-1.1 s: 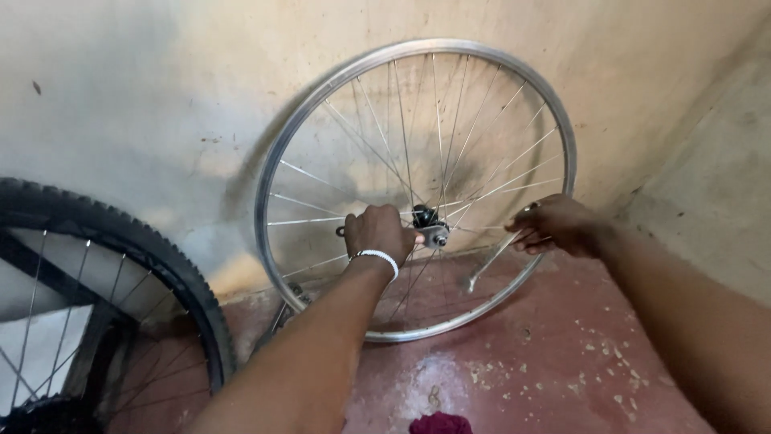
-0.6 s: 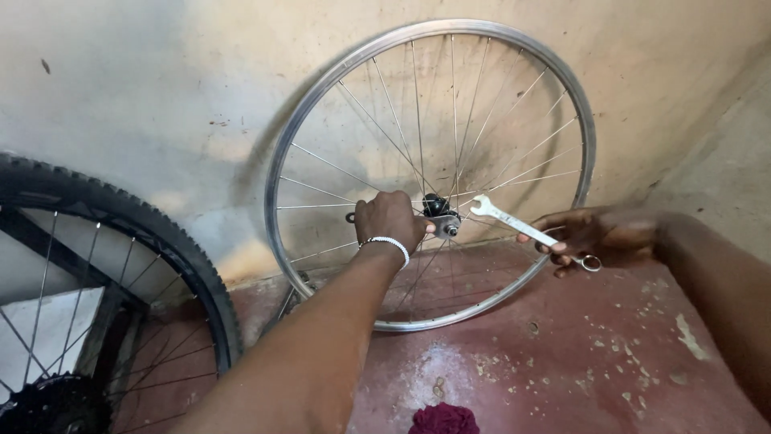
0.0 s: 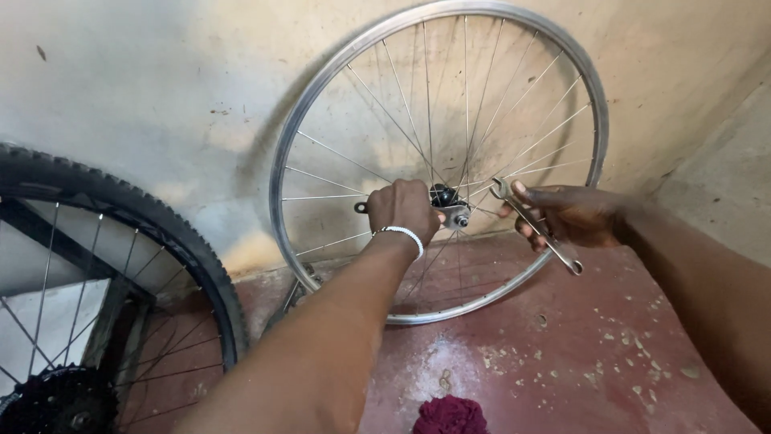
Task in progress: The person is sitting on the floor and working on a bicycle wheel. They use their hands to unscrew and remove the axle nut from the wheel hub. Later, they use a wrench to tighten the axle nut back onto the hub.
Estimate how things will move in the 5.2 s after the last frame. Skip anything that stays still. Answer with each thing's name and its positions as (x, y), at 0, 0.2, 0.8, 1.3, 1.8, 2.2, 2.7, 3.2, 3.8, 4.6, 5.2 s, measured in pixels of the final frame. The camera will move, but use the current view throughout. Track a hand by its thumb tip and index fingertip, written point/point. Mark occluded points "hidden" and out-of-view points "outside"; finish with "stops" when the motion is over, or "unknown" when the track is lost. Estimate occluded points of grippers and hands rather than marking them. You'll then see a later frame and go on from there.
silver combination wrench: (536, 227) (531, 242) (528, 246) (510, 247) (518, 232) (531, 216) (499, 232) (480, 254) (438, 276) (505, 181) (499, 175)
flat cone wrench with black handle: (412, 212) (409, 213) (407, 211) (410, 222) (407, 220) (408, 218) (407, 223) (403, 226) (403, 220) (409, 219) (404, 214)
right hand: (515, 184)/(512, 213) (499, 209)/(501, 229) (476, 247)/(478, 254) (467, 244)/(465, 250) (487, 230)/(469, 228) (487, 224)/(469, 218) (479, 227)/(467, 235) (468, 235)/(458, 238) (464, 235)/(444, 245) (469, 216)/(481, 222) (468, 221)/(481, 212)

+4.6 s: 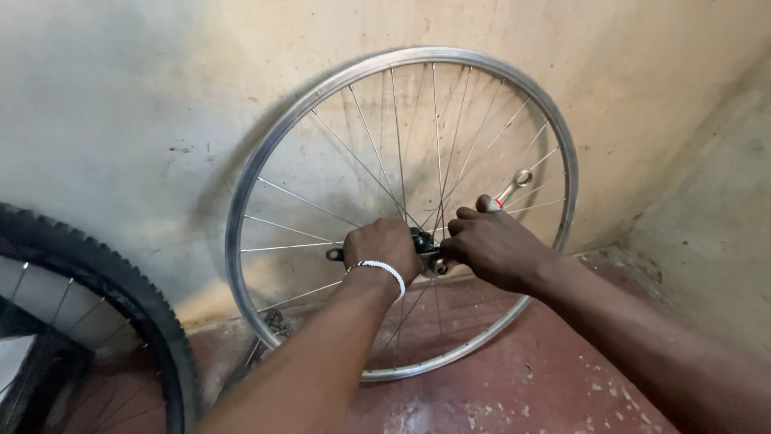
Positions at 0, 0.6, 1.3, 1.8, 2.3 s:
silver combination wrench: (484, 221) (478, 213) (492, 223) (519, 213) (432, 249)
flat cone wrench with black handle: (385, 257) (381, 251) (380, 251) (383, 216) (317, 125)
left hand: (406, 258)/(396, 254) (405, 267)/(400, 254) (410, 264)/(394, 259) (409, 235)/(393, 213) (328, 127)/(316, 107)
right hand: (448, 256)/(460, 261) (447, 260)/(461, 251) (440, 256)/(457, 255) (474, 250)/(474, 235) (426, 263)/(436, 279)

